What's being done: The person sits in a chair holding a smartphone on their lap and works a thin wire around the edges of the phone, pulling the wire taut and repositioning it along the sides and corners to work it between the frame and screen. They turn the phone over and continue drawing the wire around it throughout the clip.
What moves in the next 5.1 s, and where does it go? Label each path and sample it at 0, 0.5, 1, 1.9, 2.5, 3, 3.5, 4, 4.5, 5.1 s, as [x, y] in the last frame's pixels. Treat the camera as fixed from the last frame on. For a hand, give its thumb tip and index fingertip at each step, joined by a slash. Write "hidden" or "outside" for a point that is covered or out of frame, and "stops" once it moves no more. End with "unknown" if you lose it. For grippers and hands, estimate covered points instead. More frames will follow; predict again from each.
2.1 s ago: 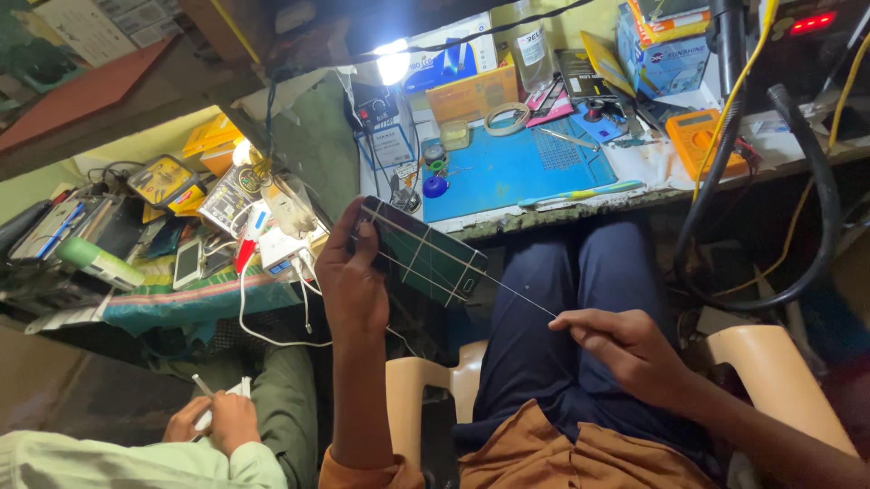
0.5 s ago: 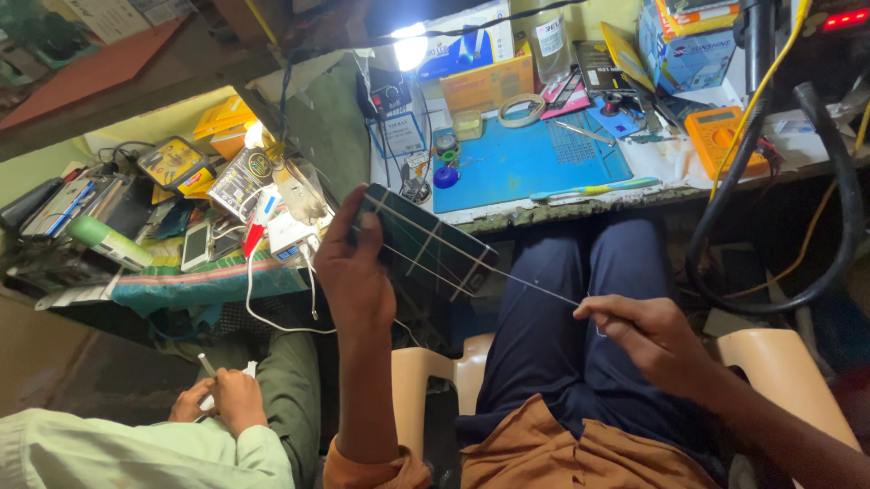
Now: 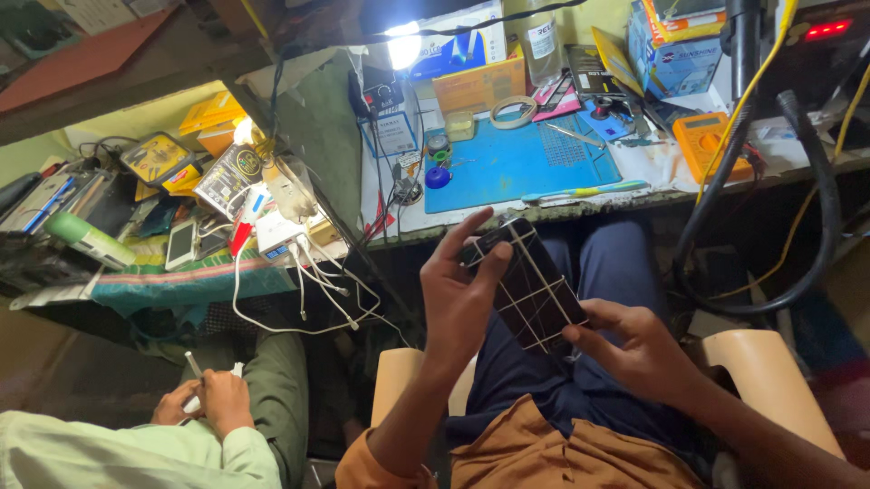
black smartphone: [527, 285] [526, 298] [527, 299] [460, 249] [464, 249] [487, 261] [515, 280] [545, 286] [573, 306] [576, 305]
thin white wire: [571, 322] [568, 328] [573, 326] [546, 332] [558, 313] [562, 318] [584, 321] [592, 289] [617, 310] [604, 318]
left hand: [507, 250]/[494, 216] [504, 254]/[503, 238] [488, 242]/[492, 233] [477, 226]/[473, 207] [420, 220]/[470, 212] [427, 232]/[497, 224] [461, 244]/[526, 247] [568, 283]/[562, 254] [577, 328]/[584, 297] [581, 328]/[585, 300]
right hand: [569, 337]/[556, 316] [568, 344]/[563, 332] [576, 340]/[567, 325] [567, 413]/[561, 395] [618, 367]/[602, 368] [618, 356]/[598, 349] [647, 320]/[635, 298] [622, 309]/[620, 272] [593, 335]/[594, 284] [582, 350]/[589, 314]

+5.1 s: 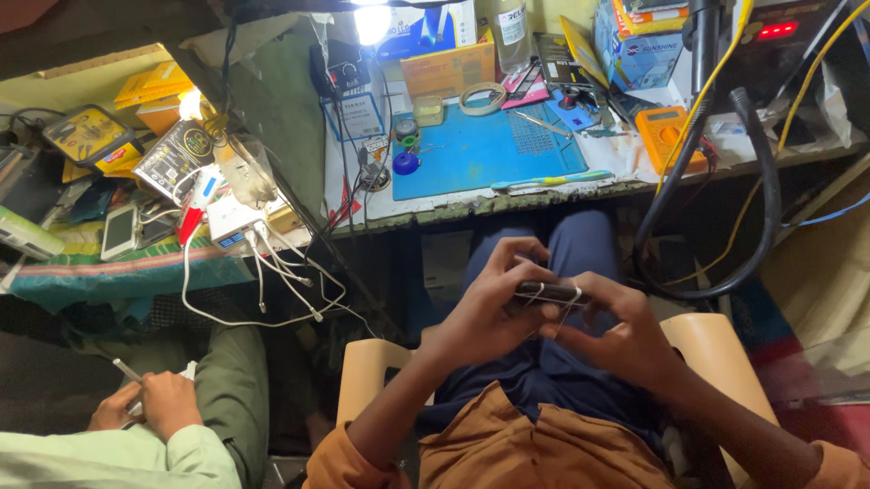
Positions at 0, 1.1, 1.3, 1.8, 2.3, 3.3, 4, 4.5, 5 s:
black smartphone: [544, 292] [482, 271] [483, 268] [448, 257] [445, 256] [512, 271] [535, 311] [530, 303] [477, 288]
thin white wire: [570, 304] [530, 315] [531, 320] [521, 292] [520, 301] [527, 306] [555, 284] stops
left hand: [548, 314]/[553, 287] [461, 225]/[473, 214] [458, 225]/[468, 215] [436, 218]/[423, 199] [419, 215]/[419, 189] [512, 269]/[515, 248] [554, 316]/[543, 276] [558, 311]/[545, 278] [552, 317]/[548, 289]
right hand: [549, 335]/[555, 300] [537, 344]/[548, 327] [539, 348]/[534, 331] [535, 349]/[532, 336] [538, 329]/[519, 310] [554, 262]/[555, 227] [564, 293]/[564, 264] [567, 295]/[563, 263] [575, 298]/[564, 270]

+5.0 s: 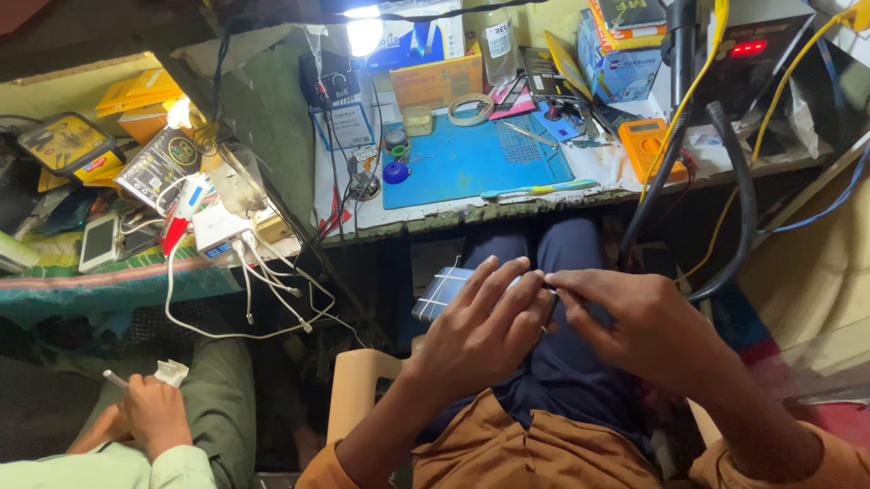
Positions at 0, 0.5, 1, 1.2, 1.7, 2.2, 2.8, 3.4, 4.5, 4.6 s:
black smartphone: [469, 296] [512, 282] [518, 294] [509, 300] [453, 273] [445, 269] [444, 273] [429, 263] [426, 255] [425, 253]
thin white wire: [548, 292] [531, 287] [543, 281] [532, 291] [501, 321] [506, 308] [502, 306] [501, 297] stops
left hand: [544, 324]/[539, 296] [521, 284]/[519, 266] [529, 295]/[533, 281] [512, 276]/[519, 270] [444, 232]/[433, 213] [425, 224]/[417, 210] [424, 233]/[415, 219] [377, 219]/[390, 204] [381, 212]/[382, 195] [382, 211]/[382, 195]
right hand: [565, 304]/[554, 277] [564, 287]/[555, 253] [551, 285]/[557, 263] [551, 276]/[548, 252] [480, 364]/[478, 341] [516, 314]/[510, 276] [509, 321]/[509, 283] [484, 346]/[484, 280] [536, 309]/[523, 323] [538, 307]/[524, 320]

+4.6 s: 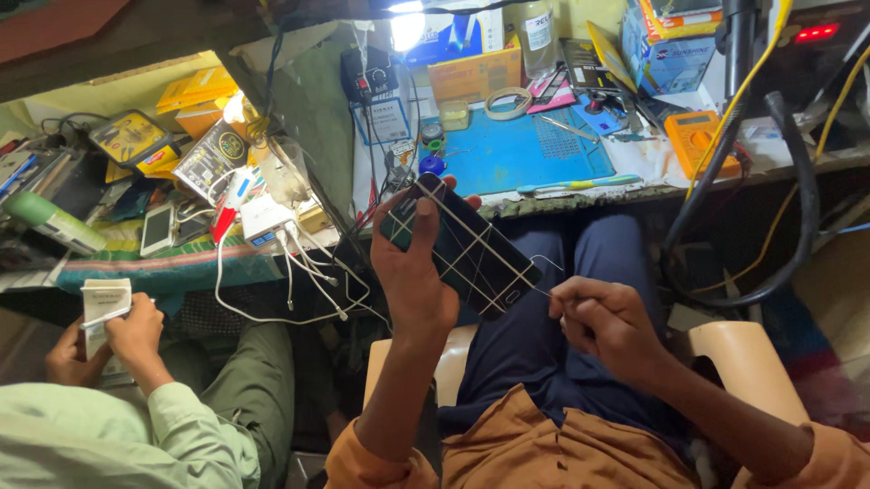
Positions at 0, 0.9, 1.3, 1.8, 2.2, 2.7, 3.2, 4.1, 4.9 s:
black smartphone: [464, 246] [462, 246] [457, 245] [491, 306] [550, 402] [561, 407] [548, 408] [545, 405] [559, 410]
thin white wire: [540, 289] [535, 284] [528, 285] [551, 305] [581, 343] [600, 345] [605, 363] [593, 356] [626, 371]
left hand: [423, 203]/[422, 188] [419, 198]/[426, 185] [413, 199]/[419, 186] [452, 276]/[442, 265] [529, 421]/[521, 387] [618, 395]/[619, 388] [613, 396]/[613, 394] [617, 391]/[615, 389] [597, 359]/[607, 358]
right hand: [575, 304]/[561, 317] [566, 302]/[551, 315] [562, 300]/[547, 312] [586, 314]/[581, 328] [611, 369]/[614, 382] [662, 352]/[653, 366] [653, 352]/[659, 366] [636, 363]/[643, 376] [665, 340]/[652, 344]

